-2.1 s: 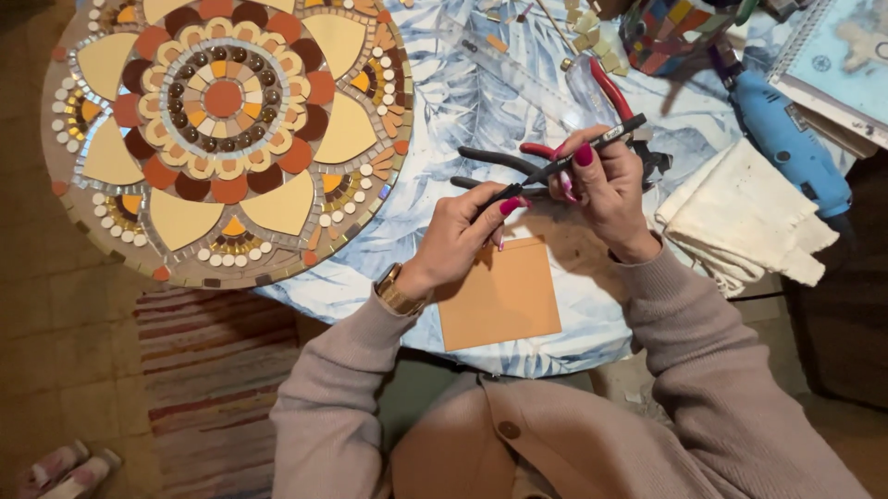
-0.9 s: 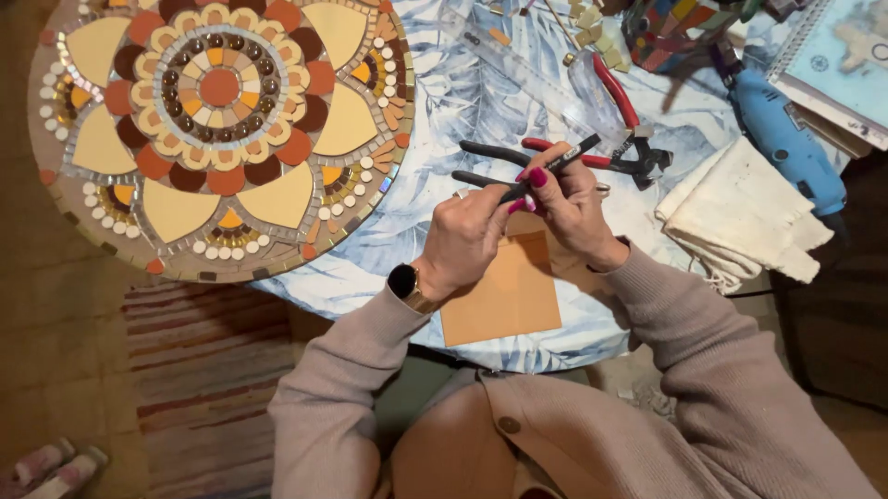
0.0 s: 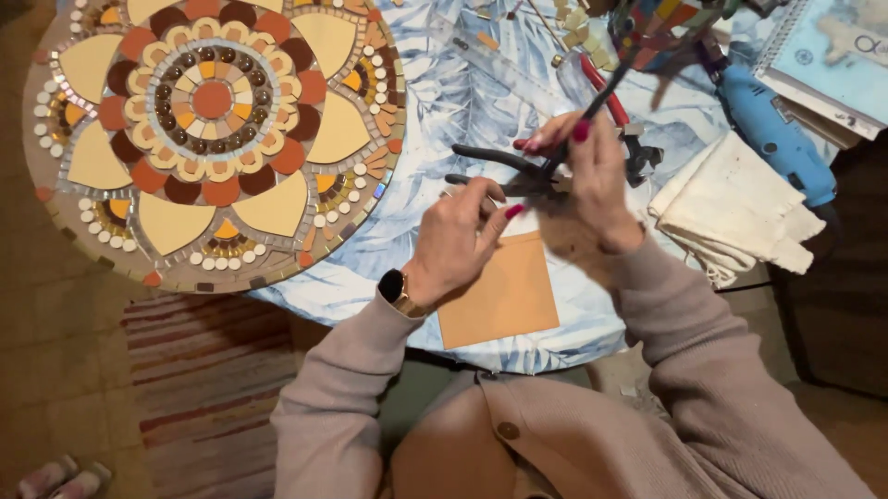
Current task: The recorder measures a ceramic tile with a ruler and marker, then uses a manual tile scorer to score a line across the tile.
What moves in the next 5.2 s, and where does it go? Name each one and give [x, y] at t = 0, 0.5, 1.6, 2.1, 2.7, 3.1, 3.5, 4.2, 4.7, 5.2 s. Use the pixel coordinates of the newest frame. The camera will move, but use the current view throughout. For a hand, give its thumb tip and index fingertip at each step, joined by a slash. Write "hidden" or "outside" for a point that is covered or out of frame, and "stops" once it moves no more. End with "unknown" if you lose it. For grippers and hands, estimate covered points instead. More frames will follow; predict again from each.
black marker pen: [584, 121] [550, 89] [531, 79] [522, 87] stops
clear-handled tile scorer with brass tip: [573, 82] [573, 82] [573, 82] [573, 82] [575, 77] [564, 71] [517, 163] [494, 166] [482, 184] [481, 186]
left hand: [515, 206]/[501, 198] [507, 213]/[502, 202] [490, 205]/[491, 191] [491, 200]/[488, 192] [488, 207]/[483, 191] [486, 205]/[476, 173] [480, 190]/[476, 157] [491, 193]/[471, 166] [462, 176]/[465, 172] [455, 177]/[462, 188]
right hand: [582, 127]/[551, 136] [553, 116]/[561, 87] [571, 110]/[564, 86] [545, 161]/[544, 133] [606, 89]/[621, 67] [583, 106]/[586, 70] [494, 169]/[482, 171] [502, 134]/[496, 134] [490, 182]/[480, 172] [494, 182]/[484, 178]

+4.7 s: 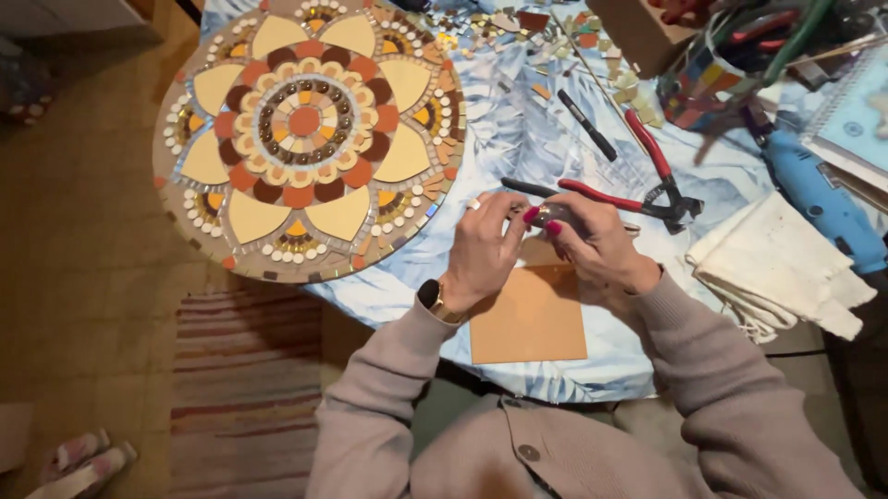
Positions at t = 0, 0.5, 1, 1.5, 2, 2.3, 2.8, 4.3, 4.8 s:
clear-handled tile scorer with brass tip: [552, 218] [551, 219] [617, 278] [639, 280] [625, 285] stops
left hand: [531, 210]/[532, 208] [525, 210]/[527, 222] [528, 371]/[501, 288] [533, 387]/[479, 292] [531, 378]/[483, 297] stops
right hand: [550, 221]/[541, 212] [554, 221]/[545, 217] [620, 294]/[616, 270] [643, 291]/[638, 269] [625, 299]/[625, 277] [633, 302]/[634, 284] [626, 299]/[628, 282] [625, 303]/[624, 283] [625, 306]/[620, 285]

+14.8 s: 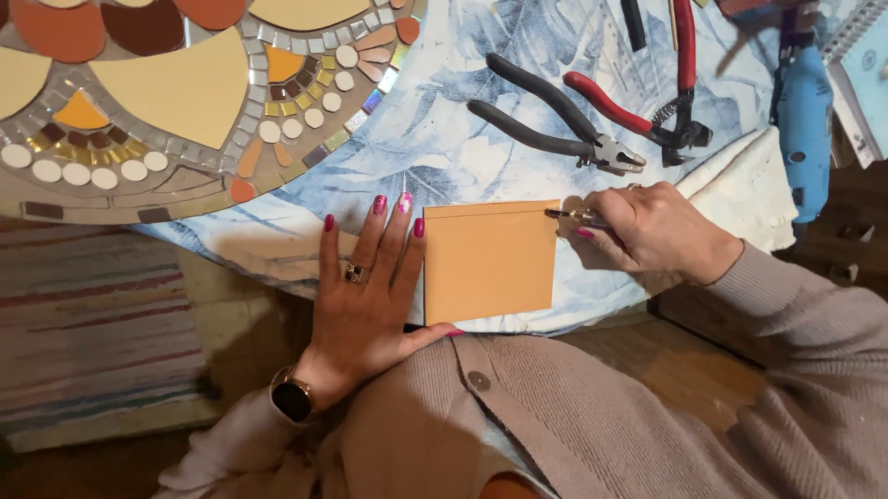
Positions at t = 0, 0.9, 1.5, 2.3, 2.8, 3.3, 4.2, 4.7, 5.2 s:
clear-handled tile scorer with brass tip: [586, 216] [583, 213] [582, 214] [575, 214] [573, 214] [590, 212] [598, 216] [601, 202] [628, 208]
right hand: [592, 227]/[591, 205] [588, 220]/[602, 210] [581, 222]/[601, 211] [581, 223]/[590, 207] [578, 223]/[587, 207] [591, 223]/[597, 210] [599, 229]/[601, 212] [601, 213]/[606, 198] [627, 230]/[586, 200]

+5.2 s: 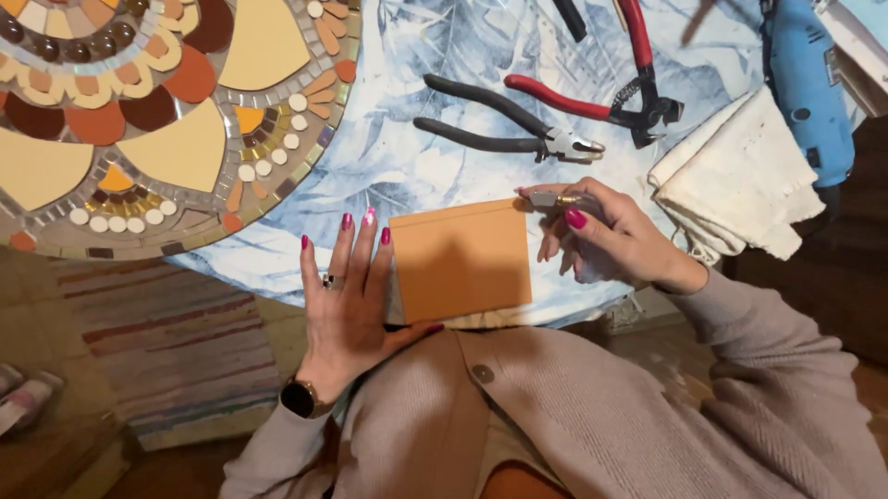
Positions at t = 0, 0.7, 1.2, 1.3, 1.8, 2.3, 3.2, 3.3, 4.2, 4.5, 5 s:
clear-handled tile scorer with brass tip: [574, 202] [541, 212] [542, 213] [541, 212] [543, 213] [542, 213] [544, 210] stops
left hand: [440, 323]/[391, 234] [439, 313]/[383, 231] [436, 313]/[381, 230] [436, 314]/[382, 231] [429, 314]/[376, 234] [429, 316]/[375, 226] [426, 311]/[369, 223] [424, 312]/[366, 220] [427, 309]/[368, 219] stops
right hand: [571, 222]/[539, 199] [546, 224]/[534, 200] [538, 226]/[537, 204] [537, 224]/[535, 202] [543, 225]/[541, 202] [542, 228]/[539, 201] [550, 225]/[538, 198] [552, 222]/[538, 197] [559, 221]/[544, 195] [556, 220]/[548, 198] [550, 219]/[547, 198]

